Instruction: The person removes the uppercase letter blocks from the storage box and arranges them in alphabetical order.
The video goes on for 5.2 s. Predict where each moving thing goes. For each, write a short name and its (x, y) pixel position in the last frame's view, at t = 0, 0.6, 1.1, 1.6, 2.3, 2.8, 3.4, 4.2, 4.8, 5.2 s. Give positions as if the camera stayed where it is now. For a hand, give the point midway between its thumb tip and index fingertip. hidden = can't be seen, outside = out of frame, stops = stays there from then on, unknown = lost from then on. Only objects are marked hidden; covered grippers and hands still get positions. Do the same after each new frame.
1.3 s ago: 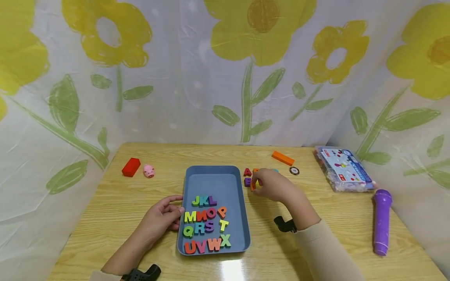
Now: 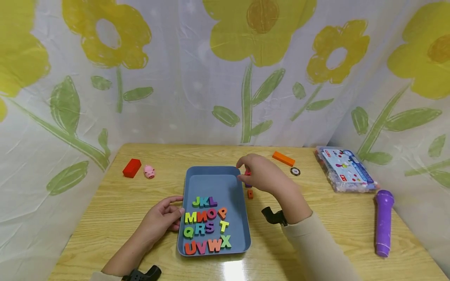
green letter J block: (196, 202) (196, 202) (195, 201) (205, 191) (260, 192) stops
teal letter K block: (205, 201) (205, 201) (205, 201) (205, 201) (205, 201) (205, 201) (205, 201) (203, 201) (224, 179) (269, 186)
right hand: (231, 174) (193, 201) (189, 204) (200, 194) (254, 192) (254, 195) (237, 173) (202, 201) (223, 181) (265, 187)

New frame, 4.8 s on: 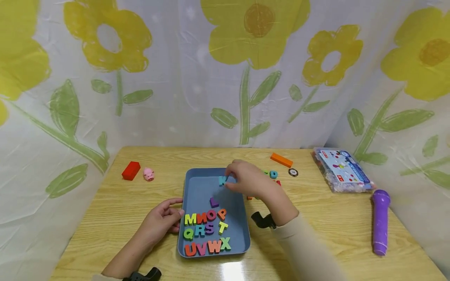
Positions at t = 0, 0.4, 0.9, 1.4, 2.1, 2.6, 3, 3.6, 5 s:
teal letter K block: (222, 180) (267, 187) (270, 196) stops
purple letter L block: (214, 202) (214, 202) (214, 202) (214, 202) (214, 202) (213, 201) (240, 181) (280, 195) (279, 196)
right hand: (222, 182) (263, 188) (266, 196) (264, 192) (212, 194) (211, 202) (239, 184) (277, 195) (188, 216)

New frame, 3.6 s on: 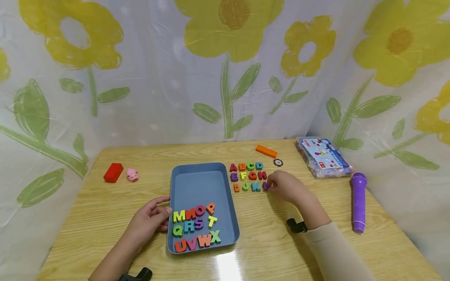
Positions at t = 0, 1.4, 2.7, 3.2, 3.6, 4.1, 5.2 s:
yellow letter M block: (179, 216) (177, 214) (219, 178) (240, 193) (238, 198) stops
right hand: (263, 187) (176, 214) (213, 182) (235, 195) (232, 199) (227, 183) (188, 213)

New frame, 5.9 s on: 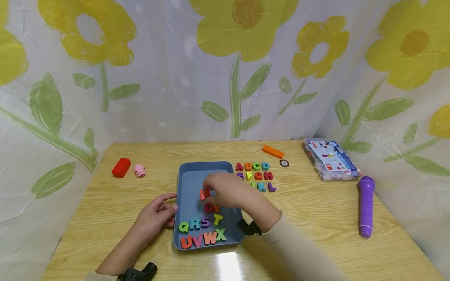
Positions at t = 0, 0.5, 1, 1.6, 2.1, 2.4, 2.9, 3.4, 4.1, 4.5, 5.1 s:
red-orange letter N block: (205, 194) (255, 188) (256, 196) stops
red letter O block: (209, 208) (209, 208) (209, 208) (209, 208) (209, 208) (207, 206) (207, 207) (205, 203) (264, 191) (266, 196) (266, 197)
right hand: (203, 197) (249, 190) (251, 198) (235, 188) (198, 199) (202, 207) (204, 208) (203, 203) (258, 193) (261, 198) (261, 198)

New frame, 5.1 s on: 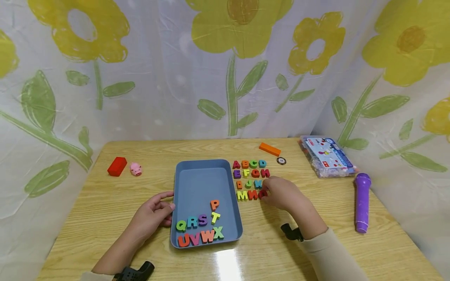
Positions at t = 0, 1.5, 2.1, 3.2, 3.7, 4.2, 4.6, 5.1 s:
orange letter P block: (214, 205) (213, 205) (212, 204) (264, 182) (273, 192) stops
right hand: (258, 196) (211, 199) (210, 202) (258, 184) (268, 192) (268, 193) (266, 191) (205, 189)

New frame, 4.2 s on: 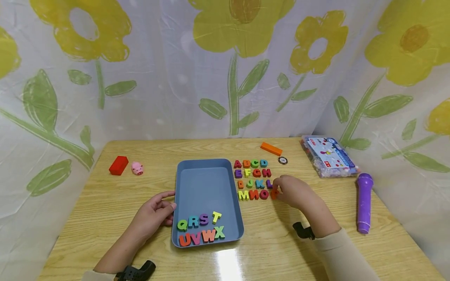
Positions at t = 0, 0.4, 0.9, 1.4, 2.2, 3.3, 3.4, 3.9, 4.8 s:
green letter Q block: (182, 225) (182, 225) (182, 225) (182, 225) (181, 223) (200, 203) (214, 196) (249, 195) (244, 206)
left hand: (173, 198) (172, 198) (172, 197) (173, 197) (172, 197) (172, 196) (172, 195) (173, 181) (168, 177)
right hand: (269, 193) (267, 190) (206, 189) (182, 221) (181, 224) (197, 206) (209, 199) (244, 199) (242, 209)

